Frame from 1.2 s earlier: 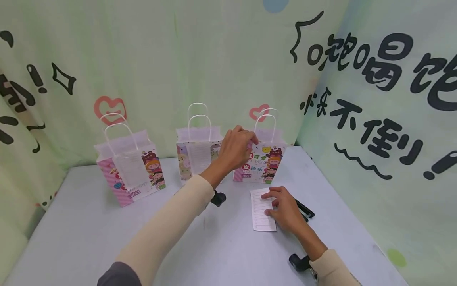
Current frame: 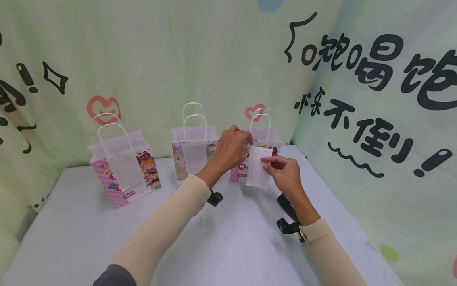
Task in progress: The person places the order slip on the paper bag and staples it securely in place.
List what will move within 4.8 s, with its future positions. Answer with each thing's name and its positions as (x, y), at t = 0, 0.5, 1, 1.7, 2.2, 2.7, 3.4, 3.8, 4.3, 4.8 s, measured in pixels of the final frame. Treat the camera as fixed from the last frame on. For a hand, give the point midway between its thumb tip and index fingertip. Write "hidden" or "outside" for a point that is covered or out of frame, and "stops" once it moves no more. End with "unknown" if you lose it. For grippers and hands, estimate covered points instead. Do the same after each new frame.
right hand: (268, 161) (266, 155) (266, 154) (265, 156) (265, 154) (268, 156) (289, 178) (294, 189) (292, 200) (291, 204)

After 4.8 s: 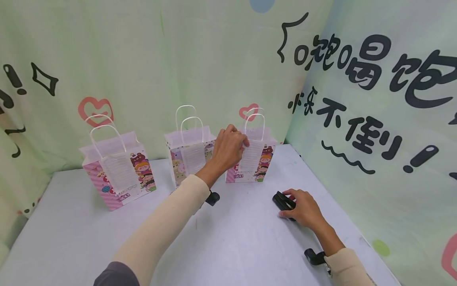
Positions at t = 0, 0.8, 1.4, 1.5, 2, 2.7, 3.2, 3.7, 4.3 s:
black stapler: (286, 206) (283, 196) (282, 177) (282, 174) (278, 152) (268, 134) (263, 135) (261, 138) (259, 139)
right hand: (286, 202) (285, 195) (283, 175) (283, 172) (274, 152) (267, 135) (262, 136) (261, 141) (259, 143)

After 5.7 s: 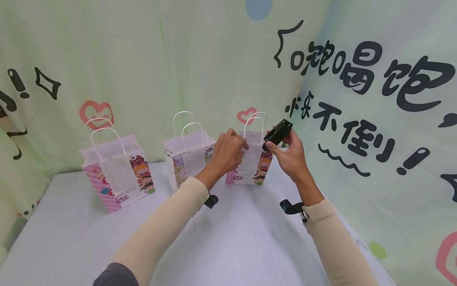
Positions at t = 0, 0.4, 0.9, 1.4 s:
black stapler: (278, 134) (283, 151) (286, 180) (288, 200)
right hand: (275, 135) (282, 152) (288, 177) (290, 197)

